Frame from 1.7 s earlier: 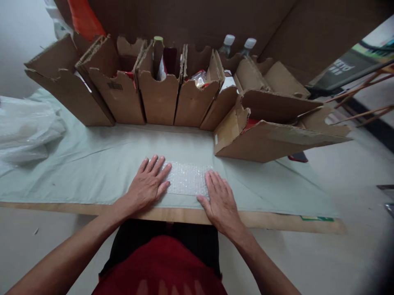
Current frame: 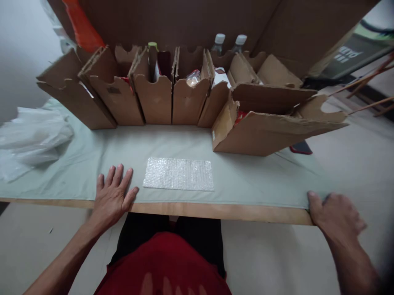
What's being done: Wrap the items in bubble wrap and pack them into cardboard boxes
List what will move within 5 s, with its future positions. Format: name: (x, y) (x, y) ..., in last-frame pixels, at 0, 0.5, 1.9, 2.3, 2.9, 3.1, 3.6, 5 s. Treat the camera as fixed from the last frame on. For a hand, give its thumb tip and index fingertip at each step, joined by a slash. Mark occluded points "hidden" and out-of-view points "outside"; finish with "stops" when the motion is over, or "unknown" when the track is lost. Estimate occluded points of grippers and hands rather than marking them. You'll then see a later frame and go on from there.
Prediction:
short bubble wrap sheet: (179, 174) (175, 173) (192, 176) (179, 162) (173, 165) stops
left hand: (133, 187)/(133, 167) (161, 183)/(165, 168) (155, 155)/(169, 150) (152, 190)/(168, 171) (161, 182)/(165, 176) (162, 180)/(165, 170) (165, 184)/(167, 174) (166, 167)/(163, 159)
right hand: (307, 190)/(317, 201) (184, 181)/(180, 163) (227, 200)/(214, 192) (184, 190)/(172, 186) (186, 183)/(182, 170) (187, 180)/(187, 169) (183, 183)/(177, 183) (182, 175)/(180, 169)

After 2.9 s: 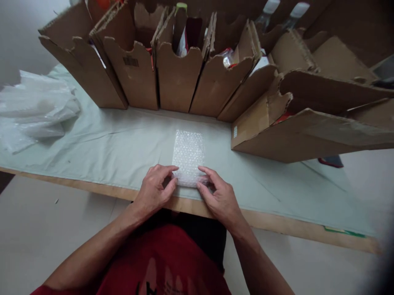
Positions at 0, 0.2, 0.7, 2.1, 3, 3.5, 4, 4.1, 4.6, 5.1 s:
short bubble wrap sheet: (188, 160) (189, 160) (190, 159) (191, 158) (209, 196) (382, 186) outside outside (292, 128) (310, 120)
cardboard box with red snack packets: (308, 125) (308, 125) (308, 125) (308, 125) (308, 125) (308, 125) (326, 131) (323, 130) (330, 127) (358, 107)
left hand: (173, 177)/(178, 171) (173, 174)/(179, 164) (178, 180)/(181, 170) (181, 161)/(178, 152) (202, 201)/(213, 198) (275, 153)/(310, 113) (287, 138)/(312, 144) (287, 138)/(312, 142) (287, 140)/(312, 143) (266, 135)/(280, 91)
right hand: (200, 181)/(197, 167) (202, 179)/(203, 166) (197, 181)/(190, 180) (197, 172)/(194, 165) (206, 203)/(208, 187) (393, 186)/outside outside outside (287, 131)/(292, 139) outside

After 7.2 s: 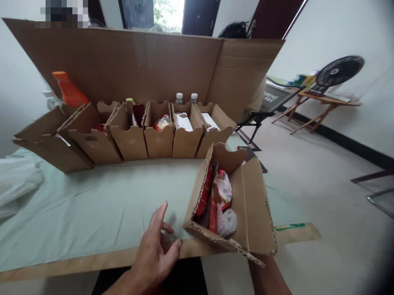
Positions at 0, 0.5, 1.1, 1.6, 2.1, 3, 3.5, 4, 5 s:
cardboard box with red snack packets: hidden (259, 195) (259, 149) (252, 143) (242, 132) (216, 137) stops
cardboard box with white carton: (212, 129) (212, 129) (212, 129) (212, 129) (212, 129) (232, 160) (261, 202) (163, 156) (163, 154)
left hand: (175, 240)/(168, 205) (219, 222)/(224, 193) (236, 186)/(237, 164) (202, 225)/(213, 214) (201, 226)/(212, 214) (183, 193)/(185, 176) (211, 198)/(204, 170) (146, 177)/(132, 159) outside

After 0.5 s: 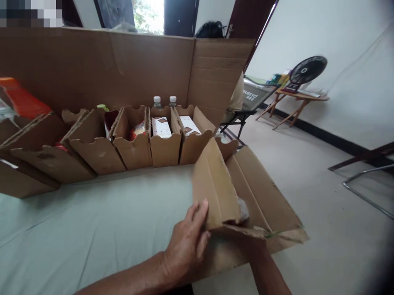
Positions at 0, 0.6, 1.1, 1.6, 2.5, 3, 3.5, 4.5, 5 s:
cardboard box with red snack packets: (240, 205) (239, 152) (233, 145) (224, 133) (201, 139) stops
cardboard box with white carton: (195, 134) (195, 134) (195, 134) (195, 134) (210, 168) (243, 211) (137, 168) stops
left hand: (202, 237)/(205, 204) (220, 192)/(219, 168) (186, 241)/(197, 226) (185, 243)/(196, 227) (162, 208)/(163, 188) (191, 212)/(183, 179) (118, 193)/(100, 174) outside outside

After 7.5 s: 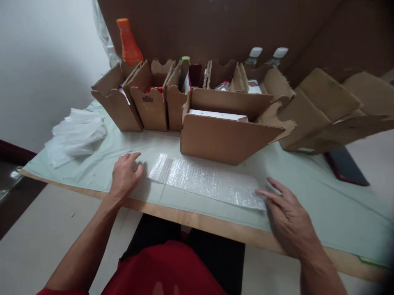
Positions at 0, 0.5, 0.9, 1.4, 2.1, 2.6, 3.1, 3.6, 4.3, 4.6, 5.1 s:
long bubble wrap sheet: (203, 182) (201, 181) (202, 182) (200, 179) (185, 190) (167, 189) (163, 177) (162, 177) (160, 177) stops
left hand: (137, 163)/(139, 154) (180, 176)/(182, 162) (170, 175)/(170, 160) (175, 182)/(180, 172) (146, 152)/(147, 143) (138, 189)/(158, 180) (151, 195)/(150, 182) (148, 197)/(148, 180) (154, 209)/(159, 205) (149, 201)/(153, 197) (149, 197)/(149, 187)
right hand: (274, 200)/(260, 195) (188, 184)/(189, 167) (256, 200)/(265, 183) (254, 196)/(250, 186) (223, 214)/(219, 201) (179, 230)/(173, 217) (188, 217)/(186, 204) (172, 208)/(165, 198) (169, 218)/(165, 199) (173, 200)/(166, 192) (167, 202)/(160, 195)

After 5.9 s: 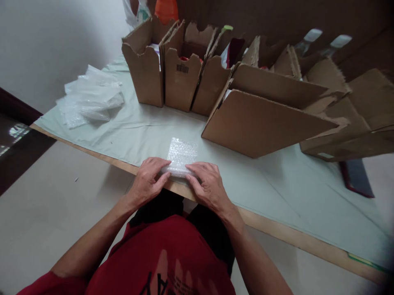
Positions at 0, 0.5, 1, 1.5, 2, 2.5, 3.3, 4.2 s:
cardboard box with white carton: (265, 113) (265, 113) (265, 113) (265, 113) (269, 115) (267, 114) (252, 122) outside
long bubble wrap sheet: (182, 160) (181, 153) (193, 179) (273, 181) (331, 107) (318, 112) (301, 118) (301, 118)
left hand: (168, 172)/(172, 165) (167, 167)/(165, 160) (189, 186)/(193, 176) (213, 177)/(225, 150) (238, 116)/(266, 92) (238, 115)/(267, 89) (232, 127)/(221, 101) (297, 145)/(266, 118)
right hand: (187, 174)/(182, 168) (186, 159)/(183, 152) (196, 193)/(205, 157) (290, 185)/(288, 177) (345, 99)/(355, 99) (297, 113)/(297, 123) (290, 142)/(297, 128) outside

